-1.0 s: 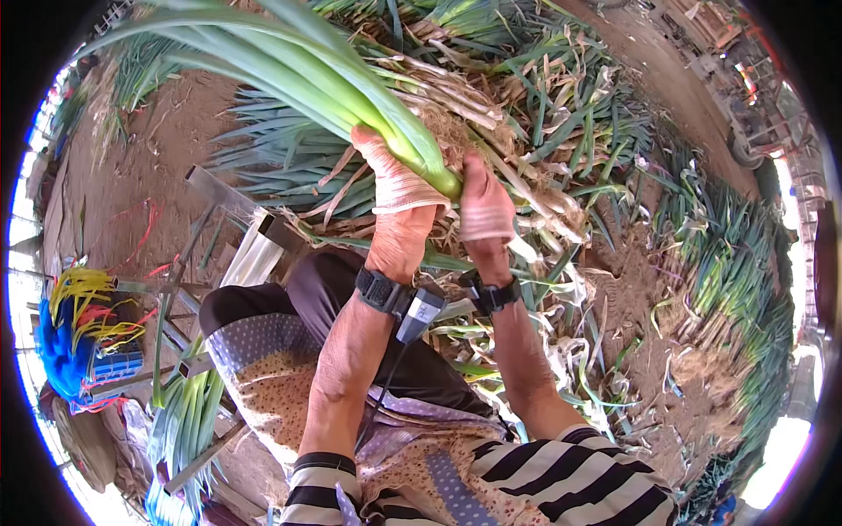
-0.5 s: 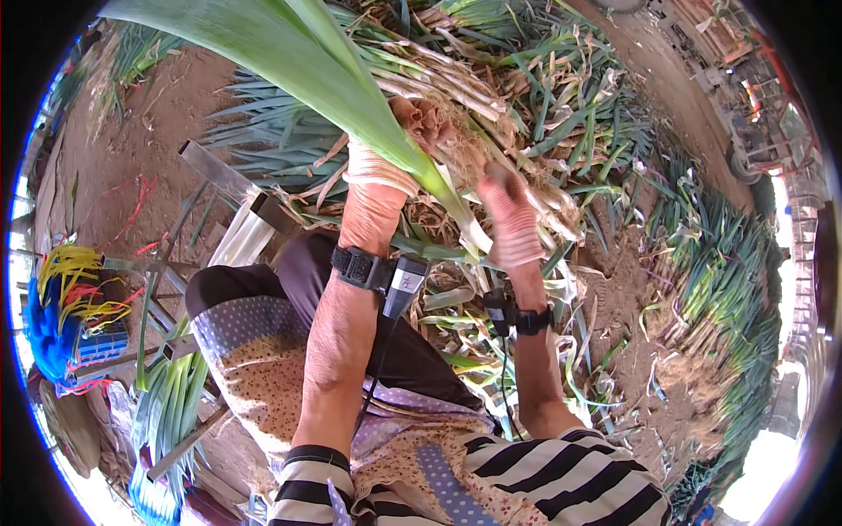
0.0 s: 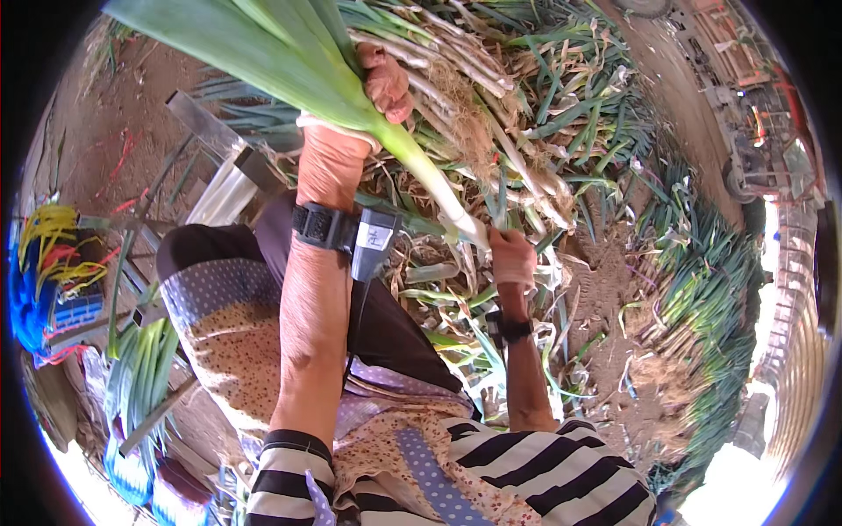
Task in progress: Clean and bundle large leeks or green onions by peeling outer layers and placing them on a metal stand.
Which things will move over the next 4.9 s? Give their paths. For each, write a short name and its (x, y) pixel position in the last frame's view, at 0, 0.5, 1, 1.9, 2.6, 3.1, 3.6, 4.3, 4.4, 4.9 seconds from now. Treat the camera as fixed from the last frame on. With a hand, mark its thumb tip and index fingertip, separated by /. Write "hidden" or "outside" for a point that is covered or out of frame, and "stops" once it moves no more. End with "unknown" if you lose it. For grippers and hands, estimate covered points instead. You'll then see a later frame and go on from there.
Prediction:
large leek with white stalk: (384, 131) (390, 134) (392, 125) (324, 73) (340, 75) (342, 95) (370, 106) (356, 107) (390, 99) (338, 89)
long outer leek leaf: hidden hidden hidden hidden hidden hidden hidden (443, 292) (453, 294) (423, 289)
left hand: (344, 50)/(368, 62) (311, 45)/(360, 47) (307, 32)/(372, 33) (251, 58)/(346, 42) (273, 35)/(351, 64) (272, 39)/(361, 63) (288, 30)/(391, 44) (260, 29)/(363, 42) (269, 26)/(372, 40) (265, 36)/(324, 52)
right hand: (492, 227)/(497, 233) (544, 360)/(551, 362) (490, 267)/(504, 245) (516, 233)/(520, 224) (452, 178)/(444, 168) (476, 232)/(466, 239) (436, 216)/(433, 205) (485, 333)/(493, 334) (495, 358)/(503, 357) (462, 233)/(489, 206)

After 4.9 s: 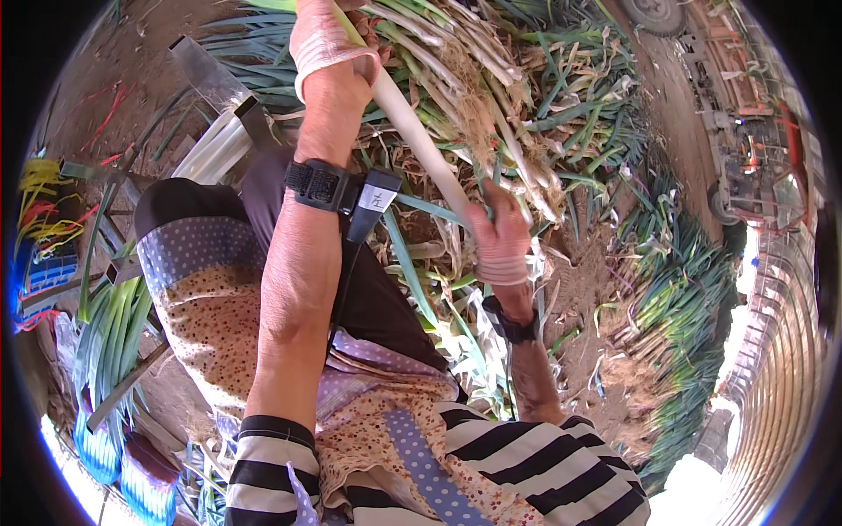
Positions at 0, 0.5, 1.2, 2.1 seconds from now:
large leek with white stalk: (358, 46) (295, 49) hidden (124, 217)
left hand: outside/(351, 6) outside/(306, 3) unknown
right hand: (461, 212)/(489, 187) (511, 293)/(517, 285) (207, 72)/(216, 45) (232, 115)/(229, 110)

